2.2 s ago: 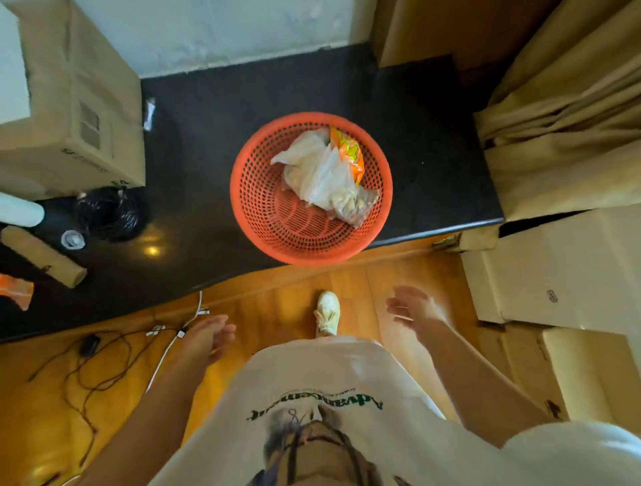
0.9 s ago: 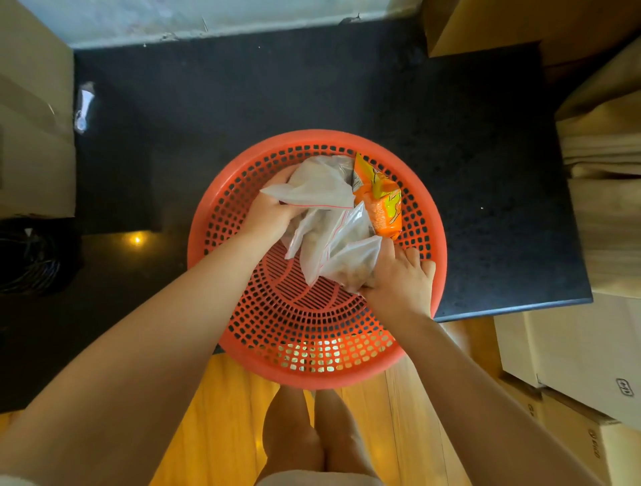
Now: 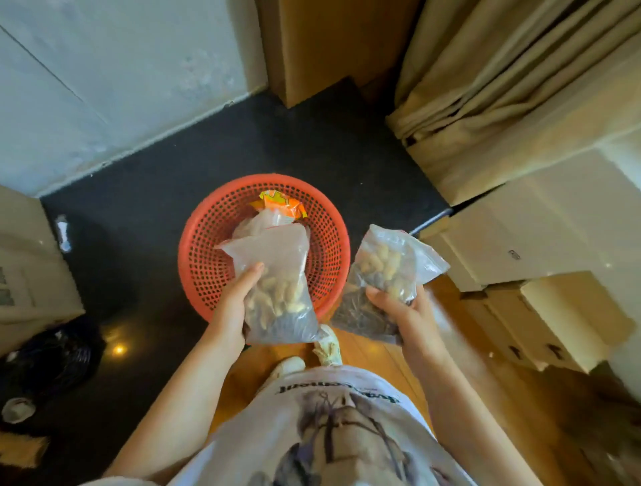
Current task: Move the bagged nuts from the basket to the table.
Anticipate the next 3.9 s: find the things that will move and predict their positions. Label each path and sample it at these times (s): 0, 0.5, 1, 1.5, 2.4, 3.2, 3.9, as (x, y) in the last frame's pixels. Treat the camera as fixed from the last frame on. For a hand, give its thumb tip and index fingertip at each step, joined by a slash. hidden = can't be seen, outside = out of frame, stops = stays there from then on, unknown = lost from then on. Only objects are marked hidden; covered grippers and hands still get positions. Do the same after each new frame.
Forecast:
clear zip bag of nuts: (274, 285) (329, 433) outside hidden hidden hidden hidden
clear zip bag of nuts: (383, 285) outside outside outside hidden hidden hidden
left hand: (267, 265)/(280, 268) (328, 455)/(343, 392) outside outside unknown
right hand: (365, 294)/(374, 272) outside outside outside unknown

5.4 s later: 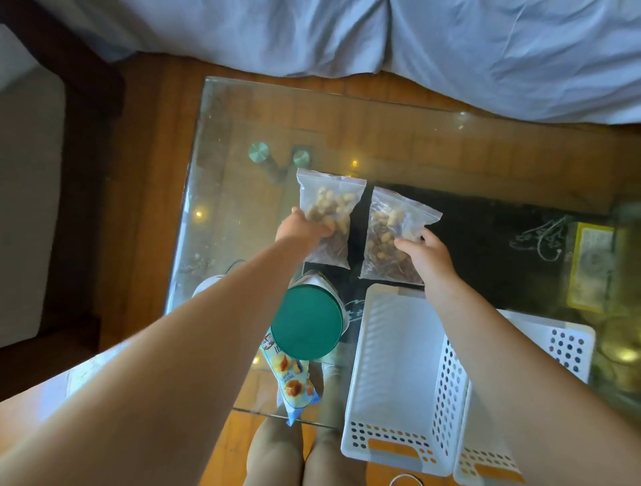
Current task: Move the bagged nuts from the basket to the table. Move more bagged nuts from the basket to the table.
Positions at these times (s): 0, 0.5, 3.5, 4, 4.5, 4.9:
clear zip bag of nuts: (329, 215) (303, 239) hidden hidden hidden hidden
clear zip bag of nuts: (395, 236) (393, 255) hidden hidden hidden hidden
left hand: (328, 227)/(303, 210) (272, 358)/(273, 337) outside outside outside outside
right hand: (395, 237)/(409, 226) (356, 335)/(350, 316) outside outside outside outside

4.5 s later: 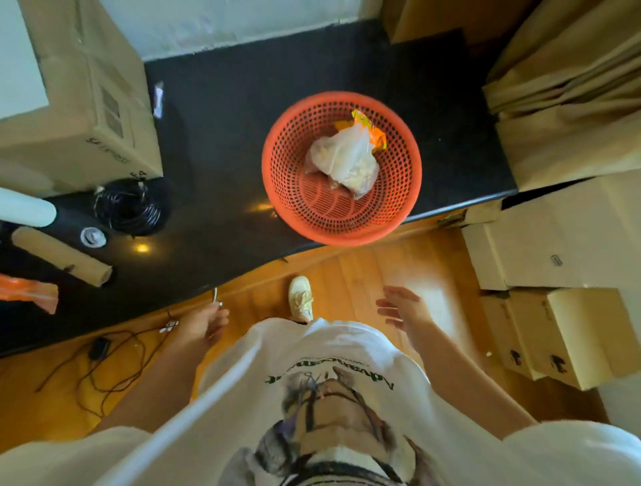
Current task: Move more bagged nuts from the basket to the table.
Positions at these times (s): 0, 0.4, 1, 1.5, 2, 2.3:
clear zip bag of nuts: (322, 154) (322, 154) (325, 154) (321, 145) (342, 157) (369, 181)
clear zip bag of nuts: (361, 175) (361, 175) (361, 171) (357, 177) (415, 203) (449, 284)
left hand: (221, 303)/(226, 302) (280, 177)/(288, 169) (325, 164)/(313, 138) (319, 151)/(316, 134) (333, 176)/(336, 155) (350, 192)/(375, 194)
right hand: (386, 294)/(381, 290) (386, 236)/(383, 226) (358, 182)/(364, 156) (354, 192)/(366, 177) (387, 219)/(400, 198) (417, 280)/(441, 266)

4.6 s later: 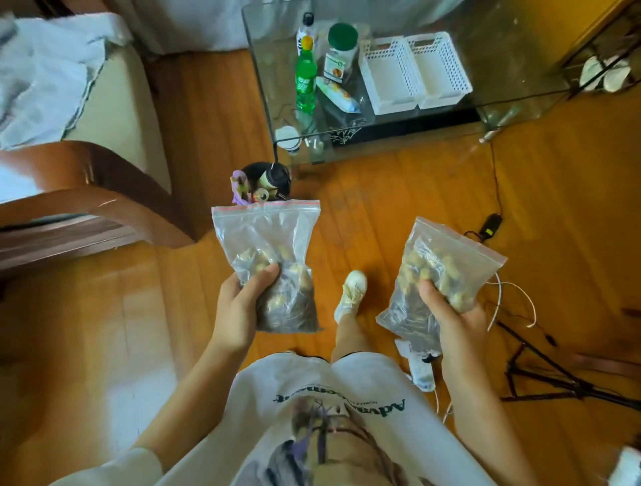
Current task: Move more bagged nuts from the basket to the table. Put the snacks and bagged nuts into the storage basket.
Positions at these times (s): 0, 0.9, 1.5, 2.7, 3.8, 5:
clear zip bag of nuts: (273, 267) outside outside (394, 20) outside hidden
clear zip bag of nuts: (438, 286) (510, 9) outside (421, 15) outside hidden
left hand: (276, 267)/(289, 268) (381, 27)/(396, 13) outside (392, 28)/(386, 44) (387, 15)/(394, 16) (307, 296)/(305, 291)
right hand: (420, 285)/(431, 268) (491, 35)/(498, 15) outside (413, 28)/(418, 32) (413, 3)/(409, 4) (271, 162)/(270, 157)

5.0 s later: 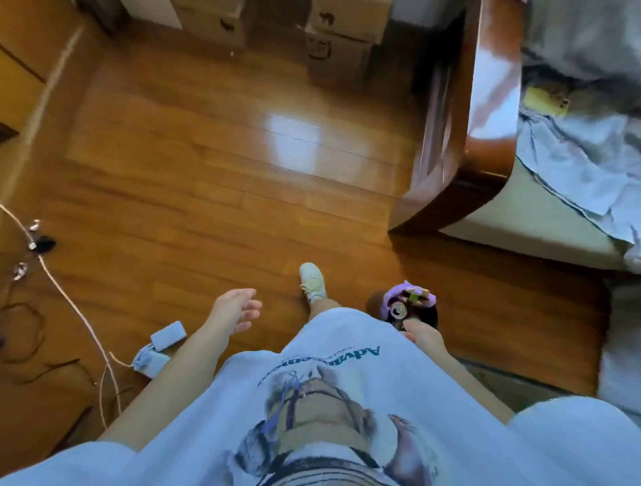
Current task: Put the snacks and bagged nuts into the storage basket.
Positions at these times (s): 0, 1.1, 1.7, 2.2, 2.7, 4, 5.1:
left hand: (248, 289)/(255, 289) (56, 176)/(66, 179) outside/(1, 65) unknown
right hand: (405, 330)/(407, 331) (199, 82)/(192, 82) (145, 19)/(150, 27) outside outside outside outside

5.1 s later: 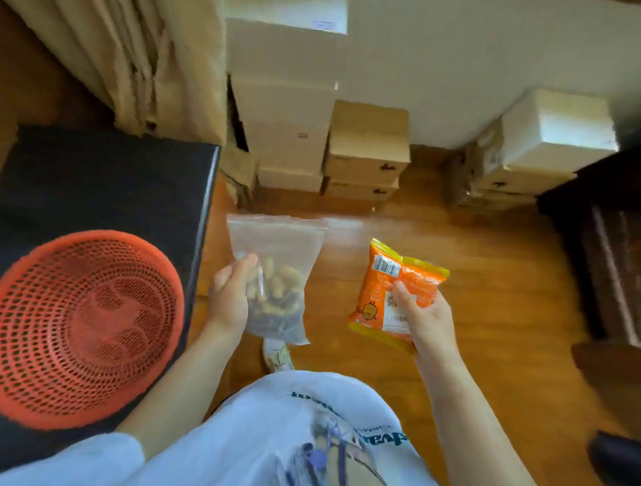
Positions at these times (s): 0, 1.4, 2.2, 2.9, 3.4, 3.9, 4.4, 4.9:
clear zip bag of nuts: (273, 279) outside outside outside outside outside outside outside
orange snack packet: (398, 295) outside outside outside outside outside outside outside
left hand: (255, 255)/(268, 271) outside outside outside outside outside outside outside
right hand: (391, 281)/(394, 273) outside outside outside outside outside outside outside

